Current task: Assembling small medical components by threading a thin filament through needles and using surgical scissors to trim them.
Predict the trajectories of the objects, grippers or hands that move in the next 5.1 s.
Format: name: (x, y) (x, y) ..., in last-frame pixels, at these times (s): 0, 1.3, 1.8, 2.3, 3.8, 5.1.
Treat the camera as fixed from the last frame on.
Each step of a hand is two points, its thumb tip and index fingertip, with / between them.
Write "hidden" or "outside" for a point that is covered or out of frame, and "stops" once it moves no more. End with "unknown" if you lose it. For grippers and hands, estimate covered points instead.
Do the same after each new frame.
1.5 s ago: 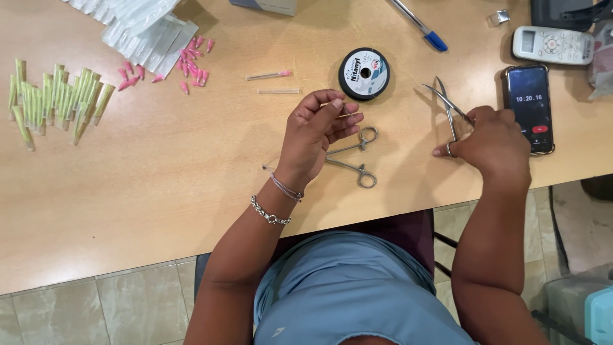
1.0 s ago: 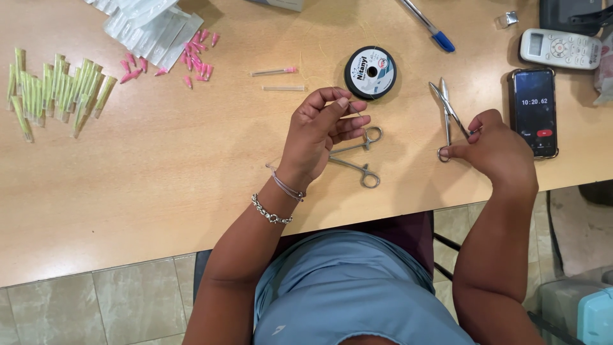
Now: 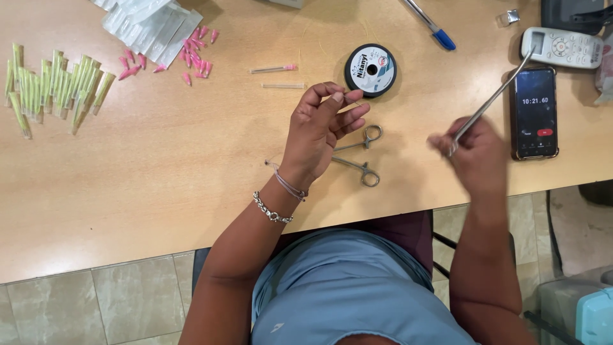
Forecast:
steel surgical scissors: (487, 103) (446, 123) (443, 129) (361, 140) (451, 106) (438, 98)
thin metal needle: (343, 97) (364, 107) (334, 99) (339, 96) (351, 106) (346, 115)
thin yellow filament: hidden (411, 170) (402, 172) (394, 173) hidden (316, 47)
left hand: (339, 96)/(339, 93) (354, 103)/(355, 101) (332, 92)/(334, 89) (332, 95)/(334, 91) (351, 106)/(355, 101) (348, 105)/(349, 104)
right hand: (425, 138)/(452, 133) (377, 115)/(404, 116) (388, 147)/(400, 147) (331, 183)/(352, 168) (436, 149)/(475, 125) (341, 87)/(345, 86)

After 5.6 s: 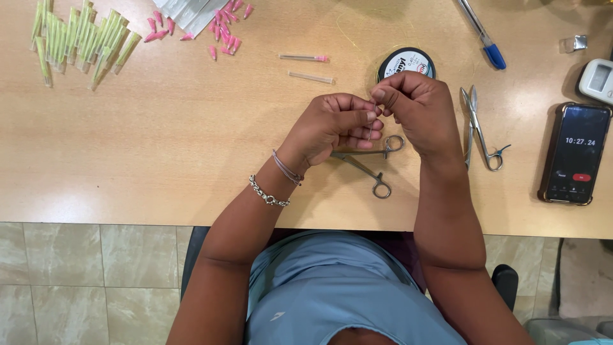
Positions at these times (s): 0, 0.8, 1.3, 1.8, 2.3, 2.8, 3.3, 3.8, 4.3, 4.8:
thin metal needle: (371, 125) (371, 124) (372, 124) (372, 125) (371, 122) (372, 122) (372, 122) (372, 122) (350, 92) (347, 98)
thin yellow filament: (352, 43) (354, 42) (355, 42) (355, 39) (367, 72) (367, 72) (370, 57) (371, 55) (334, 27) (331, 36)
left hand: (377, 115)/(378, 113) (378, 116)/(379, 114) (377, 117)/(380, 114) (377, 119)/(380, 115) (375, 115)/(379, 111) (375, 116)/(378, 112) (376, 117)/(378, 112) (375, 117)/(379, 111) (350, 94)/(353, 83) (347, 96)/(352, 85)
right hand: (373, 87)/(377, 91) (375, 84)/(378, 89) (376, 85)/(379, 90) (376, 86)/(379, 89) (379, 95)/(382, 73) (377, 95)/(382, 74) (378, 96)/(387, 75) (379, 94)/(389, 76) (382, 159)/(388, 121) (386, 186)/(388, 156)

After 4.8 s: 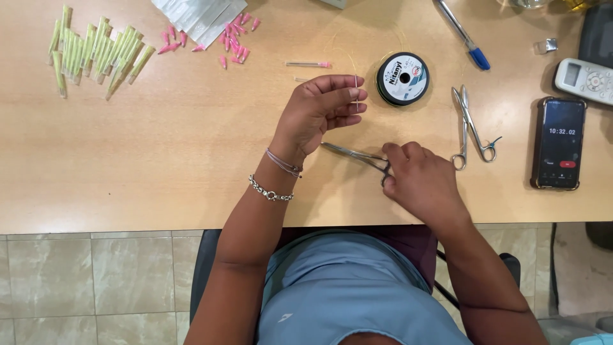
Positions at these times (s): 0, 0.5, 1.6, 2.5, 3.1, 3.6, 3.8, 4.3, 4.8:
curved steel forceps: (362, 157) (415, 127) (370, 99) (366, 98) (366, 94) (362, 102) (370, 95) (368, 96) (366, 97)
thin metal needle: (356, 94) (355, 88) (362, 85) (355, 83) (356, 81) (339, 62) (353, 73) (362, 87) (358, 84)
thin yellow filament: (341, 38) (332, 43) hidden hidden hidden (371, 11) (369, 10) (383, 11) (377, 12)
left hand: (357, 91)/(360, 82) (354, 85)/(355, 75) (358, 92)/(362, 79) (350, 90)/(355, 79) (352, 85)/(354, 77) (341, 69)/(343, 63) (352, 80)/(353, 73) (359, 89)/(361, 81) (355, 89)/(358, 80)
right hand: (392, 180)/(391, 152) (382, 180)/(403, 147) (422, 142)/(358, 147) (403, 139)/(371, 150) (391, 133)/(368, 149) (402, 142)/(353, 152) (417, 133)/(357, 150) (421, 129)/(360, 151) (413, 128)/(366, 153)

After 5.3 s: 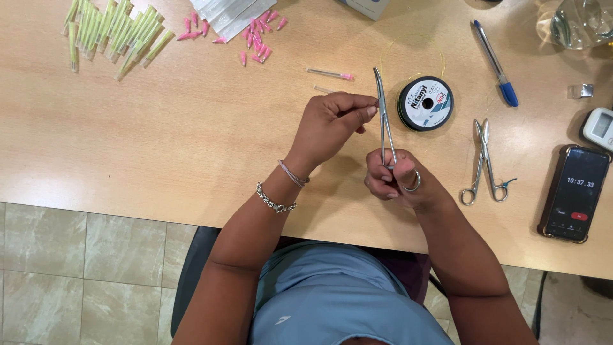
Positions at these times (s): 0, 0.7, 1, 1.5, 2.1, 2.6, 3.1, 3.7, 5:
curved steel forceps: (385, 122) (389, 122) (388, 121) (386, 121) (385, 120) (385, 120) (390, 136) (387, 136) (382, 136)
thin metal needle: (376, 103) (377, 98) (385, 107) (381, 103) (379, 102) (379, 102) (365, 89) (366, 95) (366, 104)
thin yellow filament: (412, 50) (413, 51) (414, 48) (409, 51) (389, 55) (387, 52) (372, 47) (394, 41) (396, 36)
left hand: (373, 110)/(378, 100) (376, 104)/(376, 94) (382, 113)/(381, 102) (375, 110)/(378, 104) (372, 107)/(375, 106) (372, 107)/(377, 101) (362, 92)/(364, 83) (363, 96)/(368, 94) (363, 107)/(365, 105)
right hand: (414, 161)/(384, 177) (434, 159)/(367, 174) (435, 159)/(369, 173) (420, 159)/(373, 175) (410, 155)/(378, 175) (411, 157)/(380, 176) (377, 192)/(387, 175) (374, 191)/(389, 177) (371, 185)/(391, 182)

